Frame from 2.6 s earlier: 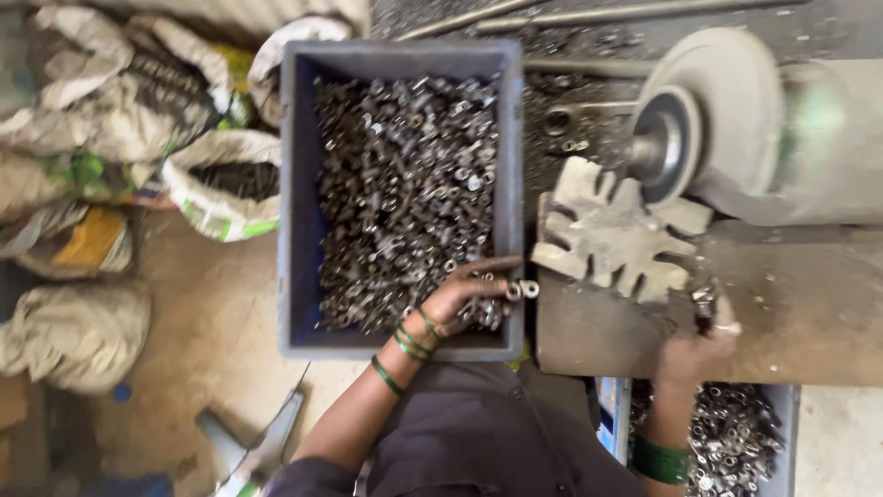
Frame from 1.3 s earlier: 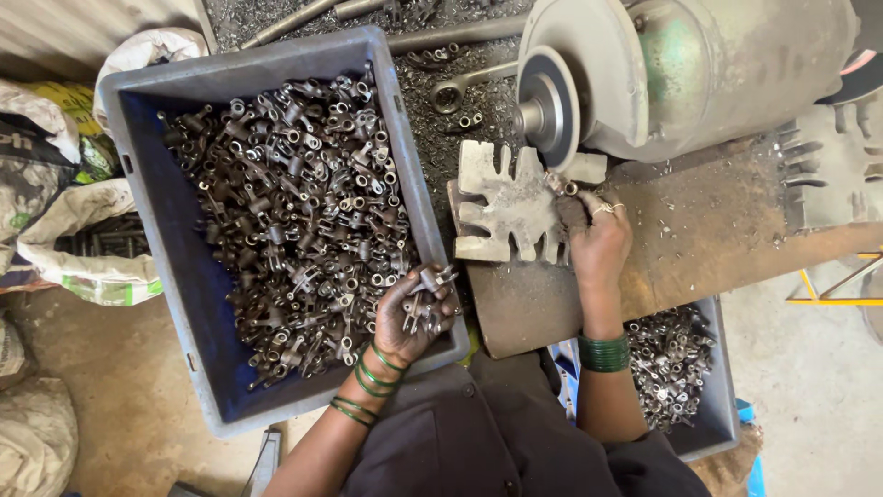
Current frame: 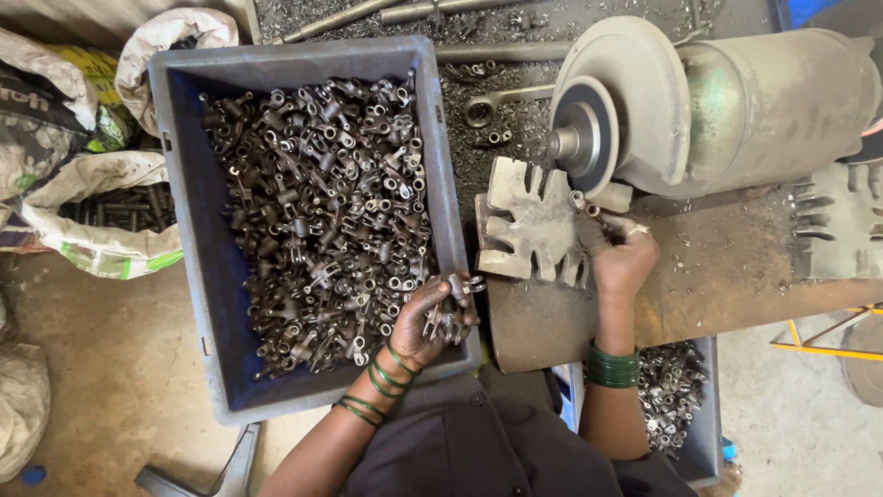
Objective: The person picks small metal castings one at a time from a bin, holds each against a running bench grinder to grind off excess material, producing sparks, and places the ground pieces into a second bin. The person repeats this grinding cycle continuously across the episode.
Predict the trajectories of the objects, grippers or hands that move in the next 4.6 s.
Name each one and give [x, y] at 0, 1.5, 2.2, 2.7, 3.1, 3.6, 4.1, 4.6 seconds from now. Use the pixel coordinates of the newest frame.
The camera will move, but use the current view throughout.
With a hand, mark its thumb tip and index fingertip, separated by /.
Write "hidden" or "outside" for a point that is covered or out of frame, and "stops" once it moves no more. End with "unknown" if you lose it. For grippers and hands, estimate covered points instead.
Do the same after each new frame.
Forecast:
small metal casting: [465, 287] [496, 306] [509, 276] [583, 210] [583, 205] [581, 202] [579, 211] [567, 199]
handful of metal castings: [443, 320] [485, 331] [465, 310] [434, 299] [438, 295] [447, 298] [436, 287] [437, 295]
left hand: [442, 284]/[465, 282] [492, 287]/[513, 267] [465, 277]/[473, 276] [422, 279]/[428, 263] [414, 280]/[428, 268] [412, 278]/[442, 251] [409, 262]/[442, 247] [424, 283]/[438, 251]
right hand: [589, 220]/[603, 216] [513, 316]/[505, 288] [526, 290]/[532, 269] [584, 227]/[598, 219] [591, 218]/[602, 209] [589, 215]/[599, 207] [575, 225]/[587, 223] [567, 214]/[580, 213]

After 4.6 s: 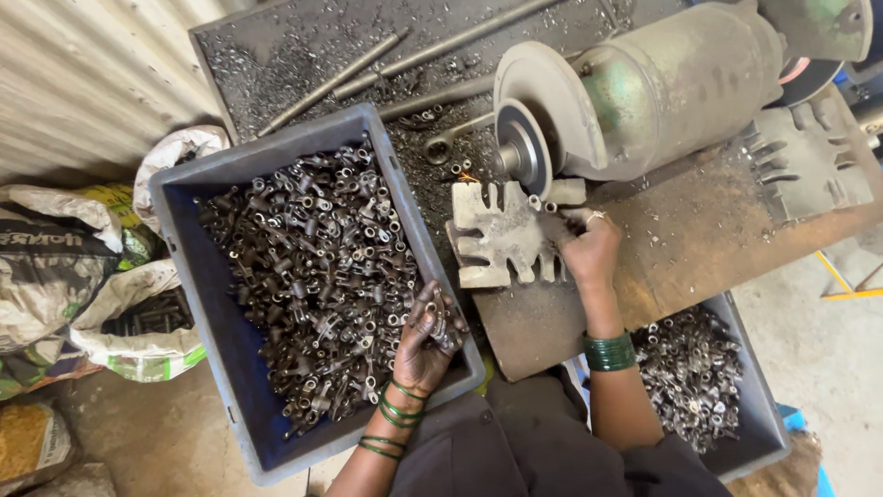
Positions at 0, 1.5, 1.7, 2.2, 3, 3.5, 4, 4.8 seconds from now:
small metal casting: hidden [466, 339] [477, 345] [553, 279] [544, 210] [547, 210] [564, 218] [549, 212]
handful of metal castings: [444, 324] [447, 355] [457, 362] [446, 334] [440, 339] [442, 343] [433, 331] [441, 332]
left hand: [428, 315]/[436, 283] [454, 346]/[454, 336] [469, 351]/[466, 341] [444, 316]/[447, 309] [417, 311]/[427, 307] [408, 316]/[429, 311] [405, 307]/[418, 285] [418, 308]/[429, 292]
right hand: [547, 219]/[560, 215] [500, 350]/[507, 336] [496, 352]/[490, 329] [536, 288]/[534, 270] [548, 223]/[561, 212] [551, 223]/[562, 210] [549, 232]/[562, 225] [548, 220]/[566, 215]

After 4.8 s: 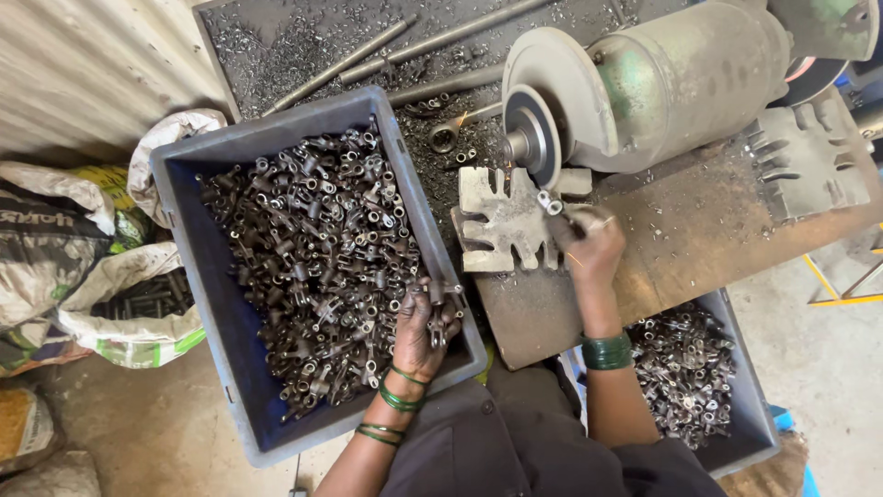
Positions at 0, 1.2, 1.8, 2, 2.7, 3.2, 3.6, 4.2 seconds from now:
small metal casting: [441, 291] [487, 268] [503, 307] [494, 315] [499, 326] [499, 323] [489, 324] [486, 324]
handful of metal castings: [439, 322] [479, 303] [498, 338] [489, 332] [480, 343] [473, 343] [473, 356] [474, 363]
left hand: [417, 297]/[428, 282] [469, 271]/[484, 264] [516, 314]/[517, 292] [515, 318]/[509, 308] [499, 338]/[502, 314] [474, 322]/[478, 299] [484, 317]/[488, 310] [479, 311]/[487, 323]
right hand: [549, 213]/[568, 208] [698, 275]/[716, 272] [530, 319]/[546, 291] [526, 312]/[544, 285] [514, 315]/[528, 304] [515, 344]/[521, 328] [501, 334]/[500, 315] [485, 333]/[491, 313]

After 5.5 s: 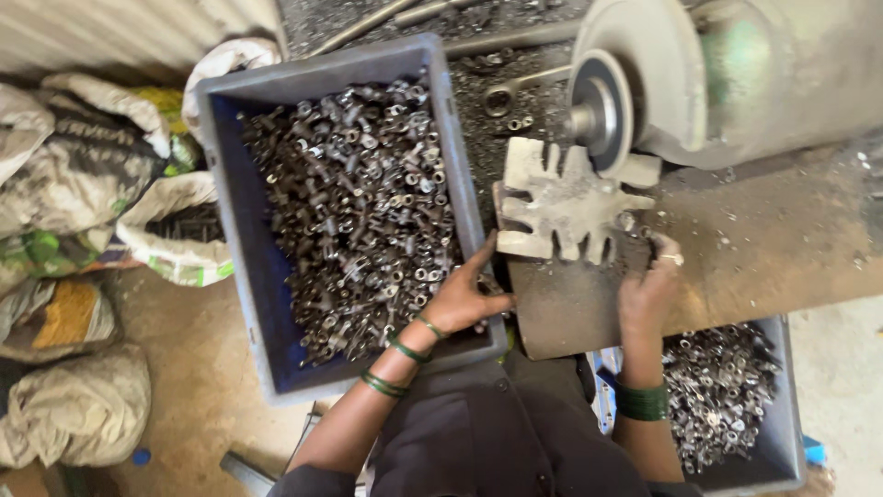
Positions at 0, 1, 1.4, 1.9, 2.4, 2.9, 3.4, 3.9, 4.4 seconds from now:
small metal casting: [633, 226] [611, 203] [615, 185] [615, 184] [615, 182] [628, 197] hidden hidden hidden
small metal casting: hidden hidden hidden hidden hidden hidden [496, 258] [500, 292] [518, 320]
handful of metal castings: hidden [460, 298] [460, 298] [461, 302] [460, 302] [456, 281] [493, 295] [478, 306] [490, 332]
left hand: [512, 302]/[493, 234] [468, 284]/[466, 286] [454, 276]/[456, 272] [453, 279]/[458, 282] [446, 271]/[459, 281] [440, 253]/[461, 250] [504, 281]/[512, 267] [500, 308]/[507, 296] [520, 330]/[519, 306]
right hand: [644, 250]/[651, 236] [620, 231]/[630, 214] [618, 204]/[634, 194] [626, 199]/[641, 188] [626, 194]/[636, 183] [620, 210]/[635, 208] [738, 336]/[755, 318] [550, 312]/[554, 302] [532, 316]/[543, 302]

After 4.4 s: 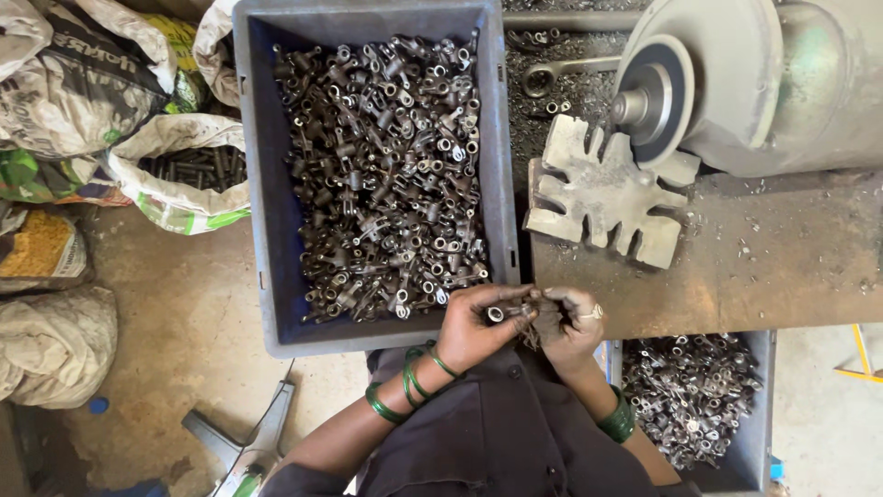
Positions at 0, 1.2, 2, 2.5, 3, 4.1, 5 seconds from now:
small metal casting: [526, 306] [516, 318] [632, 200] [625, 185] [626, 183] [630, 191] hidden
handful of metal castings: [497, 315] hidden [349, 212] [465, 269] [472, 270] [473, 266] [466, 277]
left hand: [527, 317]/[530, 292] [510, 333]/[519, 262] [372, 233]/[363, 218] [468, 249]/[474, 237] [475, 254]/[481, 244] [475, 250]/[482, 241] [479, 256]/[485, 250]
right hand: [539, 305]/[550, 293] [522, 326]/[520, 301] [626, 220]/[642, 213] [628, 200]/[648, 194] [629, 199]/[646, 191] [628, 207]/[642, 207] [647, 310]/[652, 304]

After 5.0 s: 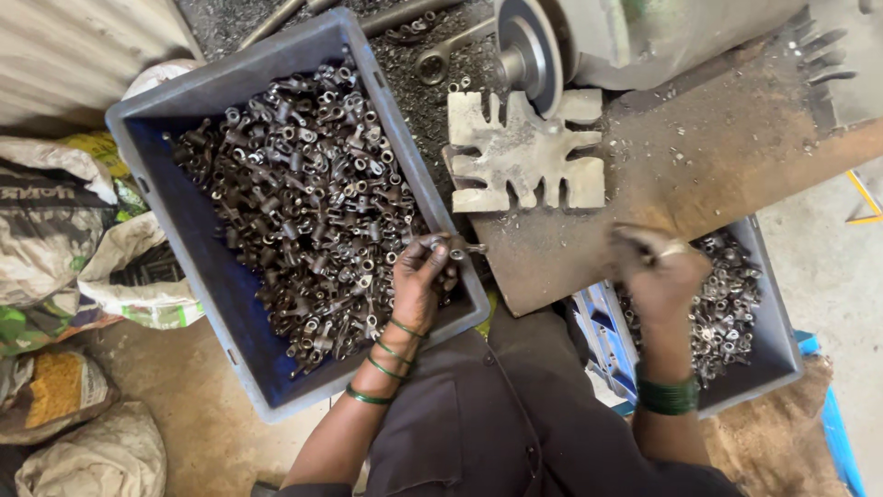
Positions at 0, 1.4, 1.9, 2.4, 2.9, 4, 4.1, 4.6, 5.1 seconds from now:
small metal casting: [465, 250] [565, 143] [555, 128] [576, 135] [552, 127] hidden hidden hidden hidden
small metal casting: hidden hidden hidden hidden hidden [485, 250] [497, 258] [499, 275] [499, 266]
handful of metal castings: [440, 272] [427, 253] [424, 255] [421, 248] [422, 250] [493, 273] [496, 288] [472, 290] [468, 288]
left hand: [444, 248]/[449, 239] [420, 247]/[413, 232] [403, 245]/[411, 234] [409, 243]/[414, 230] [411, 241]/[415, 228] [489, 248]/[491, 233] [501, 259]/[506, 243] [498, 275]/[494, 264] [496, 278]/[490, 262]
right hand: [616, 240]/[619, 232] [568, 163]/[579, 152] [560, 144]/[575, 133] [578, 156]/[594, 148] [559, 141]/[572, 129] [553, 238]/[563, 228] [531, 250]/[544, 238] [508, 270]/[523, 254] [499, 262]/[512, 256]

